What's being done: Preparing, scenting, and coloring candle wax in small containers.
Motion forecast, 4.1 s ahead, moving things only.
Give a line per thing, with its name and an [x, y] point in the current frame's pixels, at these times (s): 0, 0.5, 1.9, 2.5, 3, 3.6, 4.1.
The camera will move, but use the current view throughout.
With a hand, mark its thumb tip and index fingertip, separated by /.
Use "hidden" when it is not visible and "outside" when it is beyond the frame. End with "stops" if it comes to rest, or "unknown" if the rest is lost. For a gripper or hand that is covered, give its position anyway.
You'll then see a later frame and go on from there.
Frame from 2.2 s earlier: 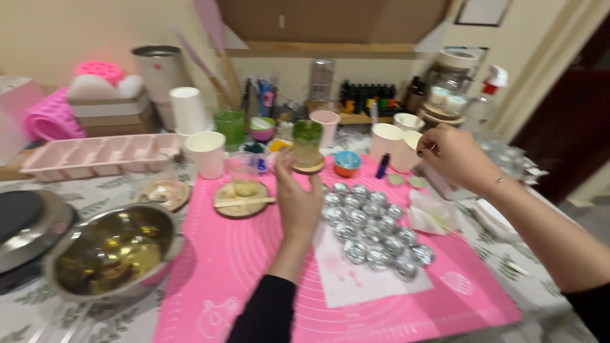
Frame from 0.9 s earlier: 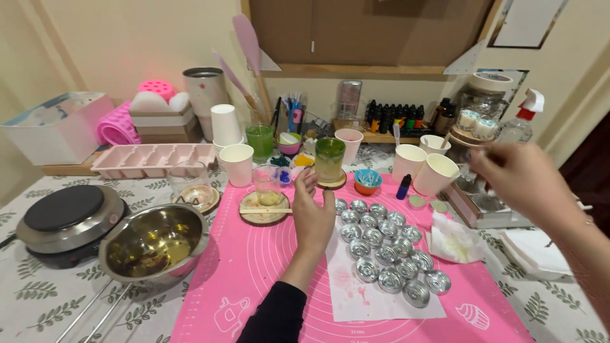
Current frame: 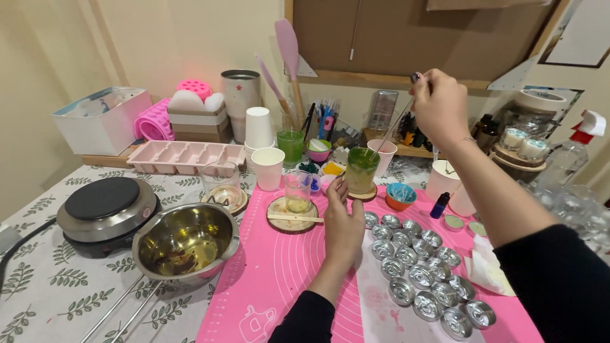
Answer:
clear glass stirring rod: [394, 126] [378, 125] stops
right hand: [417, 75]/[417, 91] [389, 82]/[391, 95] [390, 76]/[392, 91] [391, 76]/[393, 92] [397, 77]/[397, 94] stops

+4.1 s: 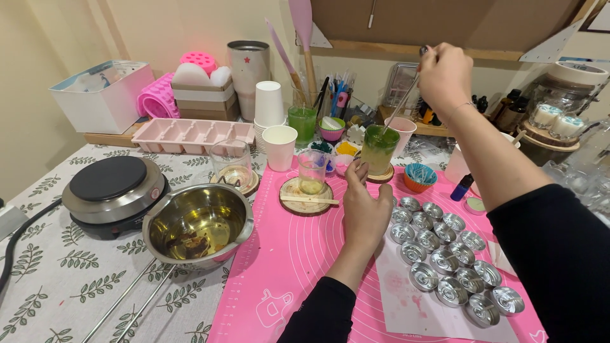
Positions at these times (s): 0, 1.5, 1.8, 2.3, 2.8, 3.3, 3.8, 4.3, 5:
right hand: [426, 48]/[424, 66] [427, 43]/[426, 63] [429, 43]/[429, 63] [427, 40]/[429, 59] [422, 41]/[423, 58] [421, 37]/[423, 54] [417, 35]/[420, 50] stops

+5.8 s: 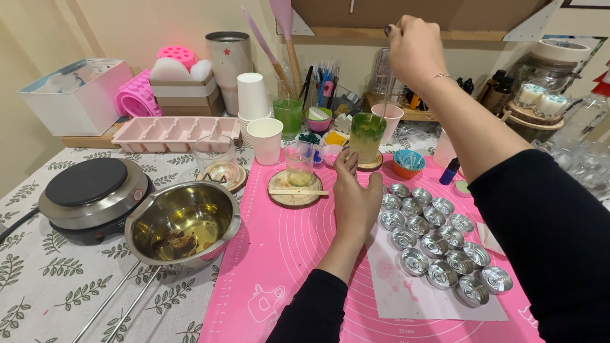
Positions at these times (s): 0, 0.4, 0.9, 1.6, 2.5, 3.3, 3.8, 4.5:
right hand: [391, 27]/[396, 39] [392, 25]/[397, 36] [396, 23]/[399, 42] [406, 20]/[411, 31] [407, 16]/[410, 29] [395, 21]/[399, 34] [393, 22]/[396, 43] [390, 25]/[397, 41]

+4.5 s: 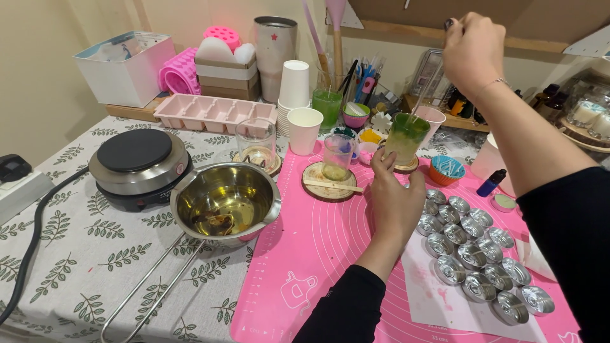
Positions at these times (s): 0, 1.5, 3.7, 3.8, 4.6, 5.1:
clear glass stirring rod: [429, 84] [456, 73] hidden [606, 287] [401, 184] [419, 126]
crumpled stained white tissue: [535, 257] [535, 257] outside outside [385, 68] [378, 33]
left hand: [416, 173]/[384, 148] [419, 177]/[389, 151] [573, 195]/[562, 193] [578, 176]/[559, 173] [353, 59]/[361, 71] [351, 25]/[353, 42]
right hand: [454, 23]/[457, 41] [506, 14]/[499, 30] unknown

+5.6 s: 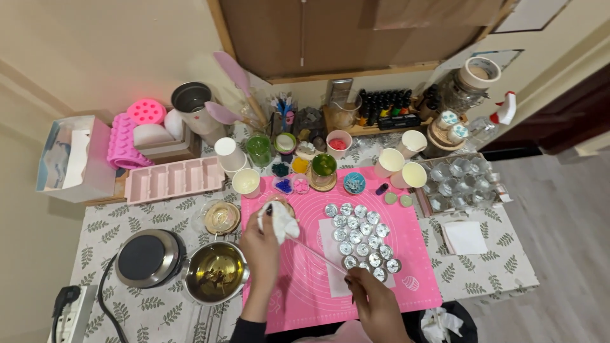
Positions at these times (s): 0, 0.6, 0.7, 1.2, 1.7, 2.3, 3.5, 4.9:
clear glass stirring rod: [319, 256] [337, 268] [341, 274] [441, 271] [460, 254] [461, 249] stops
crumpled stained white tissue: [280, 221] [319, 224] [322, 230] [345, 231] [430, 243] [433, 236] stops
stack of folded white napkins: [464, 237] [464, 237] [464, 237] [464, 237] [464, 237] [480, 232] stops
left hand: [267, 214]/[268, 209] [305, 227]/[313, 220] [309, 227]/[317, 222] [334, 228]/[339, 227] [417, 238]/[404, 228] [387, 236]/[362, 223] [385, 223]/[362, 208] [406, 191]/[385, 174]
right hand: [351, 280]/[351, 272] [352, 291]/[344, 294] [355, 301]/[349, 298] [458, 318]/[452, 316] [469, 286]/[461, 284] [466, 250]/[471, 240] [385, 160]/[390, 158] [398, 152]/[391, 151]

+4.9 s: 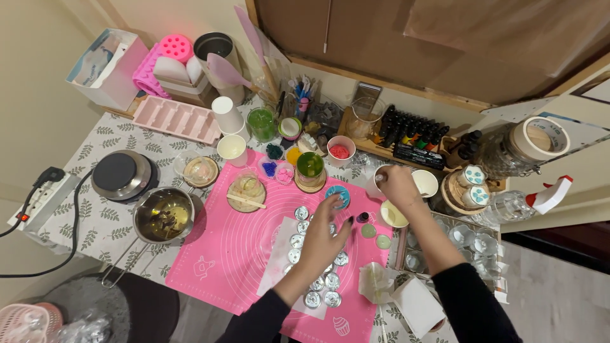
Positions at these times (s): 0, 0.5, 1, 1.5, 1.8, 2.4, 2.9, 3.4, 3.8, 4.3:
paper cup of white wax flakes: [380, 181] [364, 184] [369, 194] [338, 225] [327, 227] [322, 229] [316, 225] [299, 238] [260, 249] [236, 238]
left hand: [349, 222]/[337, 194] [363, 202]/[352, 173] [377, 217]/[360, 171] [341, 242]/[333, 203] [342, 246]/[327, 205] [333, 249]/[321, 207] [329, 246]/[315, 202] [303, 251]/[297, 218] [263, 264]/[259, 228] [247, 259]/[232, 216]
right hand: [382, 180]/[378, 175] [376, 188]/[375, 175] [382, 203]/[382, 178] [454, 235]/[451, 227] [451, 239]/[438, 233] [461, 230]/[446, 227] [390, 216]/[419, 203] [301, 237]/[302, 234] [261, 245]/[266, 241] [250, 240]/[256, 221]

